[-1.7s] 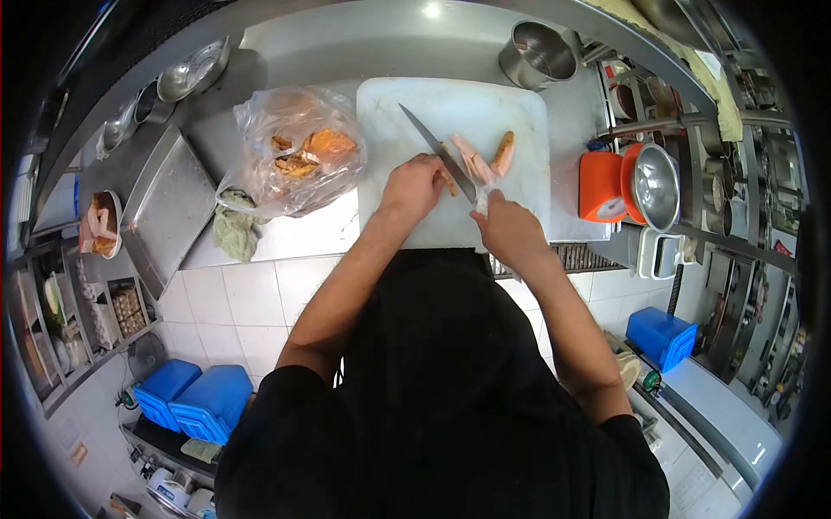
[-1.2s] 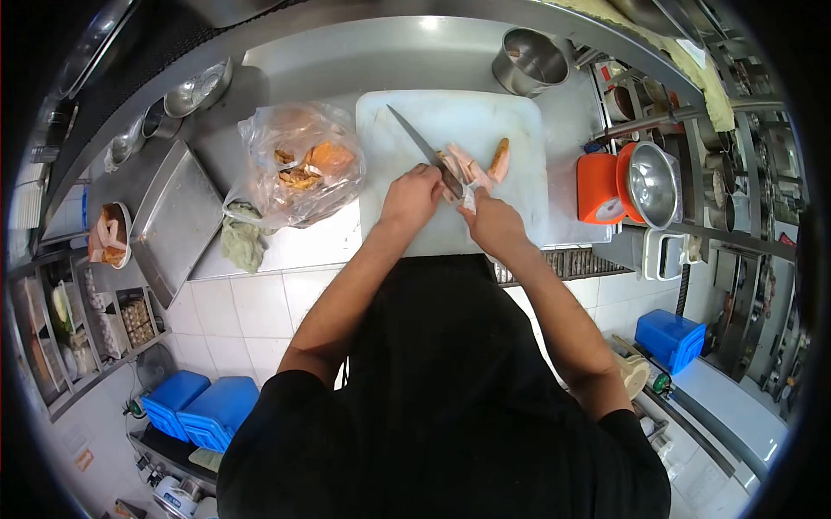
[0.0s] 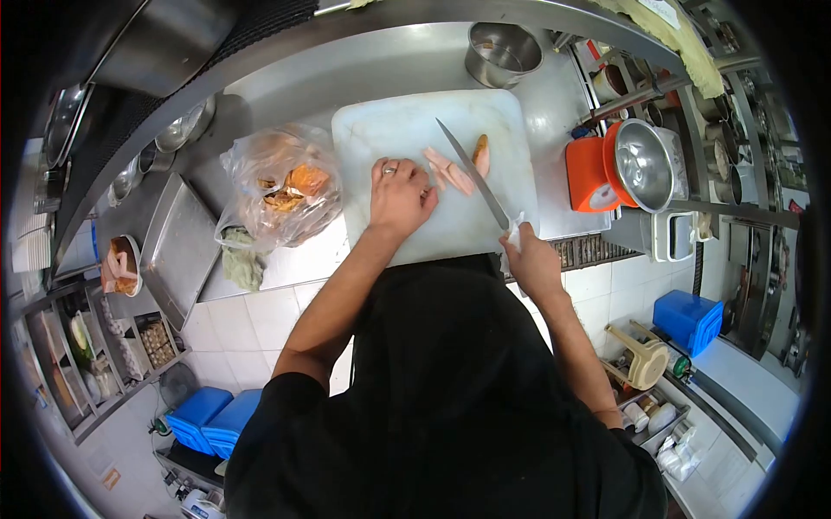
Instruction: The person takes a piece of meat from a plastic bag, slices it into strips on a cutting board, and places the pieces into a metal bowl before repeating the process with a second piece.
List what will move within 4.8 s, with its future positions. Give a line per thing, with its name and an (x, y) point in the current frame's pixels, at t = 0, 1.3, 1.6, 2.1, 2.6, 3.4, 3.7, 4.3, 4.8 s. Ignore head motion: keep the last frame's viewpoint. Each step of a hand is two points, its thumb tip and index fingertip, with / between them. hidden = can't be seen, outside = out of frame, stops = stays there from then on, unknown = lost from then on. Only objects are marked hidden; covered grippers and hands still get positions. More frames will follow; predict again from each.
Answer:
large kitchen knife with wrapped handle: (490, 199) (475, 186) (472, 176) (468, 169) (458, 178) (445, 162) (453, 178) (430, 153) (445, 183)
left hand: (428, 193)/(426, 183) (448, 180)/(452, 173) (450, 179)/(451, 175) (441, 181)/(448, 169) (436, 171)/(439, 162) (427, 170)/(429, 159) (426, 171)/(425, 157) (422, 173)/(425, 166) (424, 176)/(406, 155)
right hand: (503, 241)/(522, 237) (488, 226)/(506, 220) (485, 212)/(504, 203) (483, 203)/(501, 194) (472, 214)/(490, 206) (459, 197)/(476, 188) (470, 214)/(488, 206) (446, 196)/(463, 187) (467, 221)/(482, 208)

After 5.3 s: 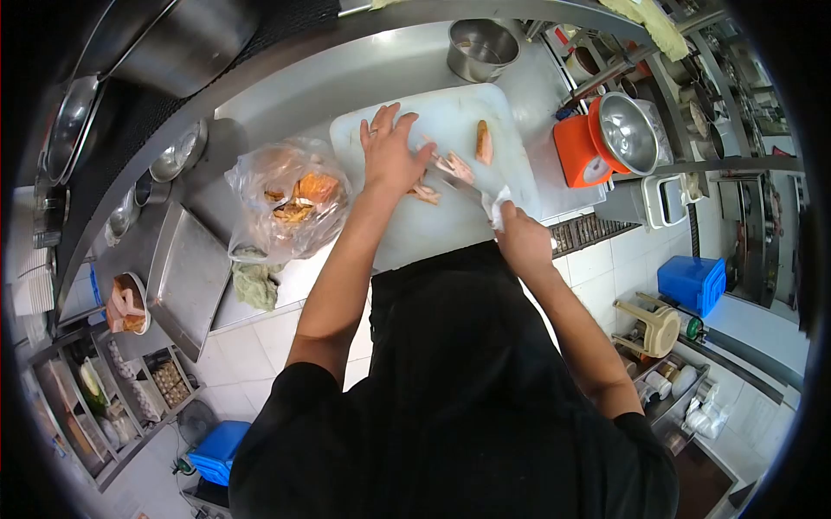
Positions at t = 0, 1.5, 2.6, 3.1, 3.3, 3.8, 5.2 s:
large kitchen knife with wrapped handle: (467, 189) (517, 231) (521, 121) (554, 207) (546, 223) (543, 218) (501, 220)
sliced pink meat pieces: (445, 173) (432, 184) (498, 45) (481, 51) stops
pink meat piece with browned skin: (483, 141) (483, 141) (483, 141) (483, 141) (483, 141) (484, 144) (469, 187)
left hand: (428, 148)/(414, 118) (449, 179)/(417, 154) (517, 42)/(510, 39) (506, 37)/(492, 30) (503, 25)/(490, 19) (488, 153)/(472, 150) (471, 196)/(470, 177)
right hand: (498, 228)/(508, 214) (534, 260)/(533, 258) (525, 150)/(522, 156) (559, 248)/(556, 245) (554, 260)/(558, 258) (553, 255)/(558, 253) (527, 257)/(531, 255)

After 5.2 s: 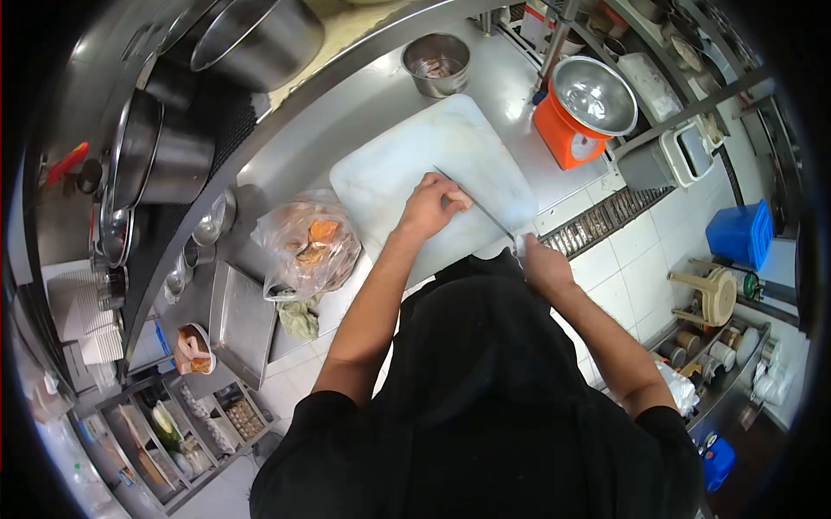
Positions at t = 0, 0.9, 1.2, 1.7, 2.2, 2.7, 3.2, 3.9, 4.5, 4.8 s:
large kitchen knife with wrapped handle: (495, 222) (492, 216) (503, 225) (485, 208) (499, 225) (472, 209) (472, 208) (466, 211) (440, 194) (456, 212)
left hand: (459, 206)/(454, 189) (454, 201)/(445, 186) (453, 198)/(443, 186) (452, 197)/(441, 186) (451, 199)/(438, 190) (452, 200)/(439, 190) (455, 207)/(445, 194) (440, 211)/(435, 197) stops
right hand: (528, 252)/(533, 249) (520, 246)/(531, 239) (538, 263)/(551, 255) (509, 236)/(523, 226) (528, 260)/(542, 249) (495, 239)/(509, 229) (493, 236)/(508, 227) (490, 239)/(505, 227) (463, 218)/(475, 206) (479, 239)/(493, 228)

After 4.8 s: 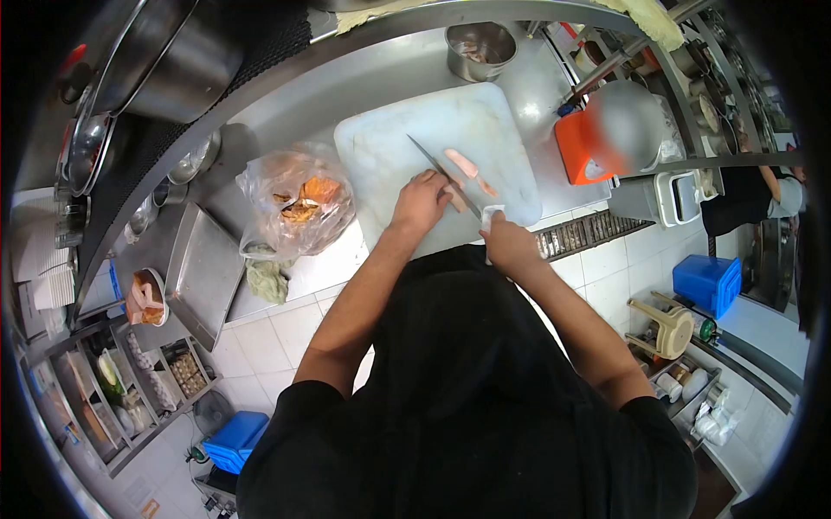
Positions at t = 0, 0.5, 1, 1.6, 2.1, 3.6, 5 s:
large kitchen knife with wrapped handle: (466, 200) (464, 201) (461, 199) (452, 194) (456, 189) (449, 215) (465, 191)
left hand: (448, 195)/(445, 185) (446, 197)/(442, 190) (445, 196)/(441, 188) (442, 195)/(440, 190) (438, 191)/(438, 185) (404, 143)/(405, 138) (449, 194)/(448, 182)
right hand: (484, 232)/(499, 224) (480, 235)/(496, 226) (479, 234)/(494, 226) (471, 229)/(485, 222) (477, 225)/(489, 214) (475, 247)/(486, 236) (486, 230)/(496, 224)

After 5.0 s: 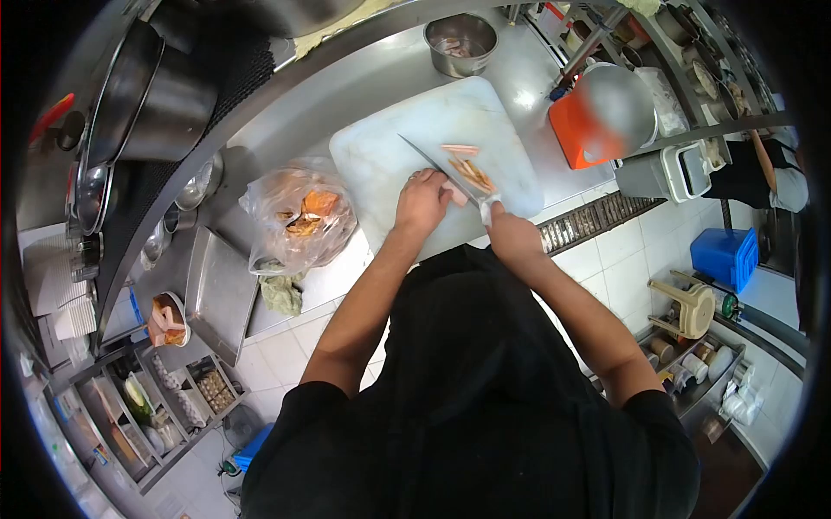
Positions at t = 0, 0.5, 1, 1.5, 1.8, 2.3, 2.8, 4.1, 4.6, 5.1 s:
large kitchen knife with wrapped handle: (462, 188) (458, 186) (463, 194) (461, 190) (443, 176) (457, 199) (454, 204) (469, 190) stops
left hand: (446, 193)/(444, 182) (446, 193)/(443, 181) (445, 191)/(443, 182) (445, 191)/(441, 184) (444, 190)/(444, 187) (448, 164)/(450, 153) (465, 146)/(463, 139) (442, 184)/(433, 178) stops
right hand: (488, 225)/(497, 218) (484, 225)/(495, 216) (484, 227)/(499, 216) (484, 225)/(498, 214) (465, 203)/(477, 193) (483, 231)/(491, 221) (494, 233)/(493, 224) (495, 227)/(508, 216) (490, 229)/(504, 217) (491, 220)/(506, 209)

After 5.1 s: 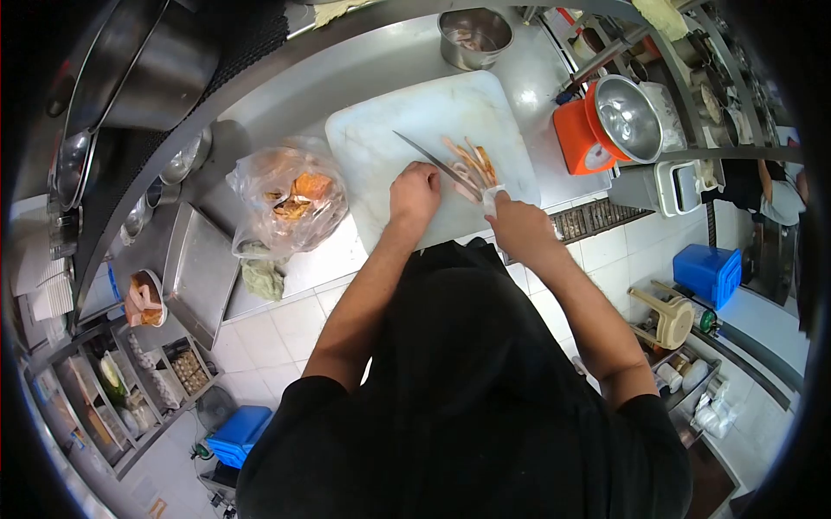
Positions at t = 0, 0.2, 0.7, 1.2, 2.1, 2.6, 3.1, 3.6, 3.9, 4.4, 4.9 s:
large kitchen knife with wrapped handle: (465, 183) (456, 183) (461, 181) (476, 198) (459, 188) (447, 161) (457, 182) (461, 185) (455, 183) (461, 197) (523, 205)
left hand: (435, 177)/(434, 174) (440, 184)/(439, 181) (443, 187)/(444, 183) (440, 185)/(443, 182) (440, 186)/(438, 181) (436, 187)/(433, 182) (460, 206)/(464, 189) (464, 207)/(462, 188) (467, 199)/(467, 178) (458, 186)/(451, 165) (462, 198)/(432, 160)
right hand: (488, 218)/(504, 208) (481, 222)/(495, 213) (487, 216)/(503, 205) (504, 235)/(520, 225) (484, 224)/(499, 213) (476, 199)/(491, 185) (485, 219)/(503, 205) (481, 217)/(499, 209) (480, 227)/(496, 215) (483, 236)/(498, 222) (534, 244)/(530, 247)

